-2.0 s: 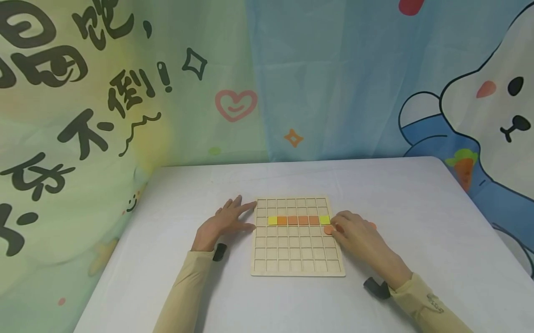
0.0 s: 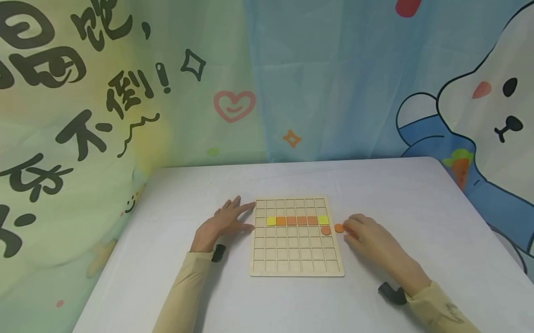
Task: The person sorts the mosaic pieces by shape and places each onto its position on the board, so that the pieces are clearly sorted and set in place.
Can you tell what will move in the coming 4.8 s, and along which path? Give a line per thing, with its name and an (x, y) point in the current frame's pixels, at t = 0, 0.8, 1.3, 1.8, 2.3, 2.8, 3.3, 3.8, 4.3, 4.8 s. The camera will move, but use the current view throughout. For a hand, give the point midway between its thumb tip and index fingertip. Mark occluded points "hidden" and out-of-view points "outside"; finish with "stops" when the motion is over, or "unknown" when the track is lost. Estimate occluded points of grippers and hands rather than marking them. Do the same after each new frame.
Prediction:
orange round mosaic piece: (371, 226) (371, 226) (369, 227) (369, 226) (363, 225) (356, 226) (351, 228) (346, 228) (340, 229) (337, 231)
right hand: (348, 230) (373, 227) (371, 227) (371, 225) (365, 224) (358, 224) (352, 229) (348, 230) (343, 229) (340, 229)

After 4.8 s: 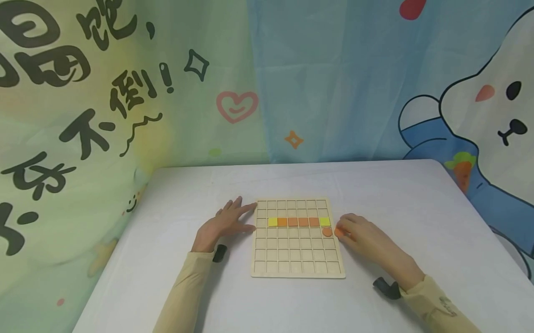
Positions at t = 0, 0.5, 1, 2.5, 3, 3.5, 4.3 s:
orange round mosaic piece: (339, 232) (335, 231) (328, 230) (316, 232) stops
right hand: (341, 230) (336, 229) (331, 228) (318, 228) (319, 229) (331, 233) (340, 229)

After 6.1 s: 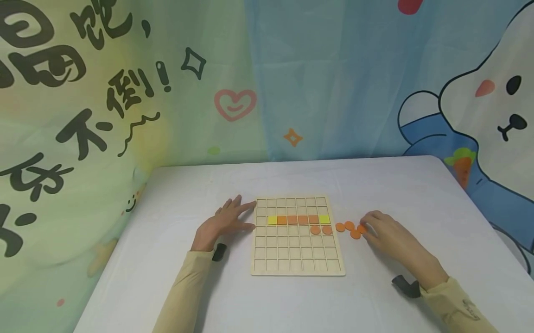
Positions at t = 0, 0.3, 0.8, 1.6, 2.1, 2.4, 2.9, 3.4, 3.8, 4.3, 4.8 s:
orange round mosaic piece: (361, 228) (361, 228) (362, 228) (361, 227) (357, 225) (354, 226) (348, 225) (345, 225) (338, 226) (330, 225) (324, 226)
right hand: (365, 230) (365, 230) (366, 229) (363, 226) (360, 225) (357, 225) (352, 224) (345, 225) (341, 225) (333, 223) (327, 225)

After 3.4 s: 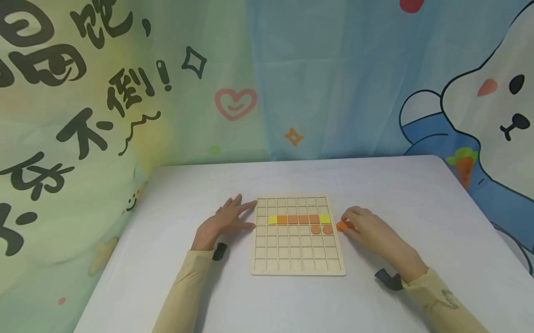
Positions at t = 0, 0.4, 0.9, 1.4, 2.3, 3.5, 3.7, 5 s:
orange round mosaic piece: (345, 225) (338, 226) (331, 225) (324, 225) (308, 229) stops
right hand: (346, 225) (342, 225) (334, 222) (328, 225) (312, 228) (313, 227) (314, 228) (329, 230)

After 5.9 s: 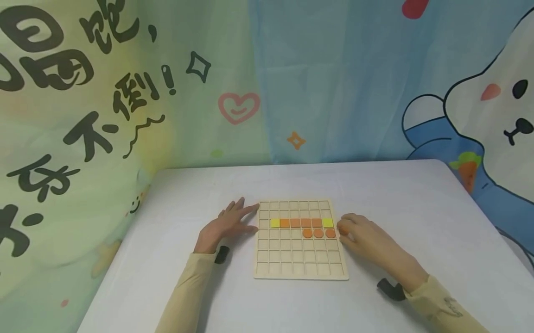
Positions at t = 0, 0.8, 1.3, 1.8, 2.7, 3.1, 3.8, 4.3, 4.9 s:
orange round mosaic piece: (359, 237) (359, 237) (359, 237) (360, 238) (360, 235) (356, 232) (349, 230) (341, 230) (330, 229)
right hand: (344, 234) (357, 229) (363, 236) (364, 237) (363, 235) (360, 233) (352, 230) (344, 229) (334, 228)

